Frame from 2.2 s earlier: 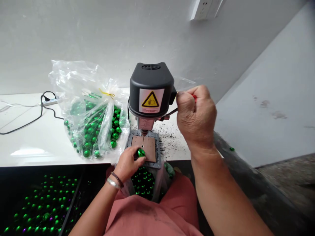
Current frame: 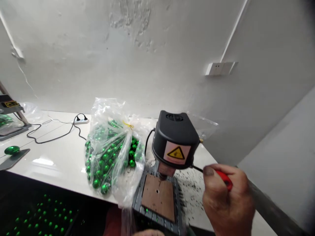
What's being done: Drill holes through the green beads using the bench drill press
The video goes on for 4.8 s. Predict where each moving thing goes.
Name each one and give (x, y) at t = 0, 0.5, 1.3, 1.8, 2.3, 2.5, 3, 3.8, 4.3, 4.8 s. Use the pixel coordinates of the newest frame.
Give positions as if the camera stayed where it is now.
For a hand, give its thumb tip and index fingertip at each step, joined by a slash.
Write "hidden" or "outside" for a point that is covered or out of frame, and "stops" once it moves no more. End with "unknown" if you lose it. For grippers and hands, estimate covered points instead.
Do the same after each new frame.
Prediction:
drill press lever with red knob: (222, 178) (223, 185) (225, 188) (224, 189) (217, 204) (215, 207) (212, 210) (222, 175) (222, 182) (223, 184)
shiny green bead: hidden (150, 192) (156, 189) (159, 187) (159, 188) (159, 189) (158, 188) (156, 235) hidden hidden
shiny green bead: hidden hidden hidden hidden hidden hidden hidden hidden (142, 220) (144, 201)
left hand: (156, 209)/(160, 203) (155, 199)/(152, 189) (157, 193)/(156, 183) (162, 195)/(159, 190) (162, 195)/(159, 190) (162, 195)/(158, 189) (161, 196)/(158, 190) outside/(155, 231) (145, 207)/(145, 210) (149, 204)/(146, 194)
right hand: (206, 165)/(208, 169) (209, 173)/(209, 175) (212, 178)/(209, 177) (213, 179)/(208, 177) (202, 192)/(207, 197) (201, 195)/(205, 196) (198, 198)/(202, 199) (209, 165)/(212, 172) (208, 171)/(212, 177) (207, 172)/(210, 177)

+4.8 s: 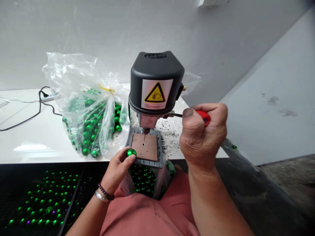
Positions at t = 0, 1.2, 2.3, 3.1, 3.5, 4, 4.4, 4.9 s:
drill press lever with red knob: (202, 117) (201, 124) (182, 151) (200, 112) (201, 114) (200, 120) (201, 122) (204, 114)
shiny green bead: (131, 154) (145, 142) (143, 144) hidden hidden hidden hidden hidden
shiny green bead: hidden hidden hidden hidden hidden (113, 126) (133, 144) (140, 140)
shiny green bead: hidden hidden hidden hidden hidden hidden (128, 153) (134, 142)
left hand: (135, 155)/(133, 149) (147, 146)/(146, 137) (146, 147)/(144, 138) (126, 138)/(127, 133) (121, 129)/(119, 126) (117, 127)/(117, 124) (132, 142)/(133, 138) (141, 143)/(139, 137)
right hand: (188, 110)/(190, 115) (187, 119)/(190, 122) (175, 142)/(176, 141) (186, 105)/(189, 111) (187, 107)/(189, 113) (186, 111)/(187, 115) (187, 114)/(188, 117) (193, 107)/(190, 111)

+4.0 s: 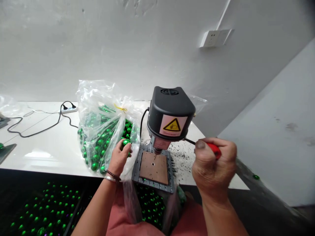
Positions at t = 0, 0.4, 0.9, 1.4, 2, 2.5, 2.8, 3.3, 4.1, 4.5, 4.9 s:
drill press lever with red knob: (213, 150) (214, 152) (216, 145) (216, 145) (208, 166) (205, 170) (203, 172) (216, 144) (216, 148) stops
shiny green bead: (126, 143) (145, 163) (150, 159) (154, 161) (154, 161) (154, 162) (154, 162) (152, 167) hidden hidden hidden
shiny green bead: hidden (139, 172) (144, 161) hidden hidden hidden hidden hidden (145, 166) (150, 162) (154, 162)
left hand: (130, 144)/(129, 141) (144, 161)/(145, 157) (151, 163)/(148, 155) (156, 166)/(154, 156) (156, 166)/(155, 158) (156, 167)/(154, 157) (156, 167)/(154, 158) (154, 174)/(150, 169) (149, 168)/(146, 158) (151, 166)/(149, 159) (156, 166)/(154, 156)
right hand: (200, 140)/(200, 142) (201, 143)/(201, 145) (205, 138)/(203, 140) (206, 138)/(206, 140) (195, 157)/(201, 159) (192, 163)/(197, 160) (189, 166)/(193, 164) (204, 136)/(206, 141) (203, 140)/(205, 144) stops

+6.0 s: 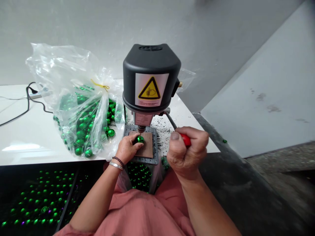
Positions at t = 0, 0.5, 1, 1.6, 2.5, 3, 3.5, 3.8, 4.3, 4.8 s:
drill press lever with red knob: (185, 140) (181, 146) (203, 92) (201, 101) (200, 110) (199, 112) (201, 114) (201, 115) (197, 73) (200, 72)
shiny green bead: (140, 140) (139, 140) (138, 160) hidden hidden hidden hidden hidden hidden hidden
shiny green bead: hidden hidden hidden hidden (98, 127) (126, 140) (135, 140) (135, 141) (136, 139) (140, 138)
shiny green bead: hidden hidden hidden hidden (108, 129) (125, 150) (129, 143) hidden hidden hidden
left hand: (142, 143)/(140, 135) (141, 143)/(140, 135) (139, 165)/(141, 155) (115, 131)/(113, 130) (97, 123)/(108, 125) (125, 137)/(128, 138) (138, 142)/(136, 137) (137, 143)/(135, 138) (137, 142)/(135, 137) (142, 141)/(139, 134)
right hand: (173, 135)/(176, 132) (170, 139)/(173, 136) (188, 83)/(188, 96) (187, 92)/(187, 99) (187, 101)/(188, 107) (187, 104)/(188, 110) (190, 106)/(189, 108) (190, 106)/(189, 109) (185, 60)/(193, 77) (191, 58)/(194, 76)

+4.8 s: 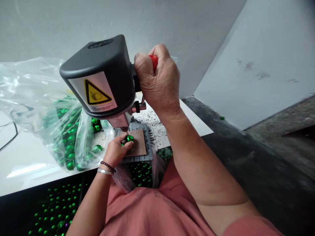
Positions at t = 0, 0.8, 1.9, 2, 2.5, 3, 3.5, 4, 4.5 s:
drill press lever with red knob: (153, 62) (153, 67) (154, 145) (155, 141) (156, 101) (156, 106) (156, 107) (152, 63) (155, 63)
shiny green bead: (130, 139) (130, 139) (129, 140) (130, 140) (129, 158) hidden hidden hidden hidden
shiny green bead: hidden hidden hidden hidden hidden (116, 161) (122, 149) (124, 141) (129, 140)
left hand: (131, 142)/(128, 134) (133, 142)/(130, 142) (132, 144)/(130, 142) (132, 144)/(130, 143) (131, 163)/(131, 152) (117, 153)/(121, 153) (123, 149)/(122, 144) (128, 141)/(125, 138) (132, 143)/(130, 135)
right hand: (138, 49)/(150, 67) (137, 58)/(149, 74) (146, 141)/(146, 139) (146, 136)/(146, 133) (141, 95)/(146, 101) (139, 99)/(146, 105) (143, 102)/(149, 106) (136, 56)/(151, 71) (134, 57)/(149, 69)

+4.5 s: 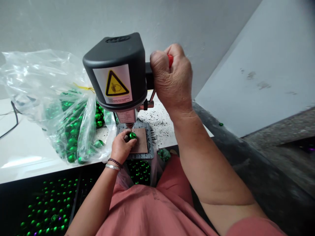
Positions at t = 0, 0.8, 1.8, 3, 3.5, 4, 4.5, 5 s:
drill press lever with red knob: (169, 62) (166, 129) (170, 110) (170, 80) (170, 88) (171, 90) (170, 66) (168, 61)
shiny green bead: hidden hidden hidden hidden hidden (96, 129) (120, 142) (120, 142)
shiny green bead: hidden hidden hidden hidden hidden (96, 139) (115, 156) (119, 156)
left hand: (135, 140)/(132, 132) (136, 141)/(134, 132) (135, 141)/(133, 134) (91, 125)/(87, 120) (106, 139)/(109, 132) (97, 129)/(96, 124) (118, 142)/(121, 136) (125, 144)/(121, 136)
right hand: (149, 53)/(164, 67) (155, 123)/(158, 124) (157, 107)/(158, 110) (153, 72)/(158, 82) (154, 79)/(159, 86) (155, 82)/(160, 88) (154, 58)/(160, 73) (154, 49)/(161, 67)

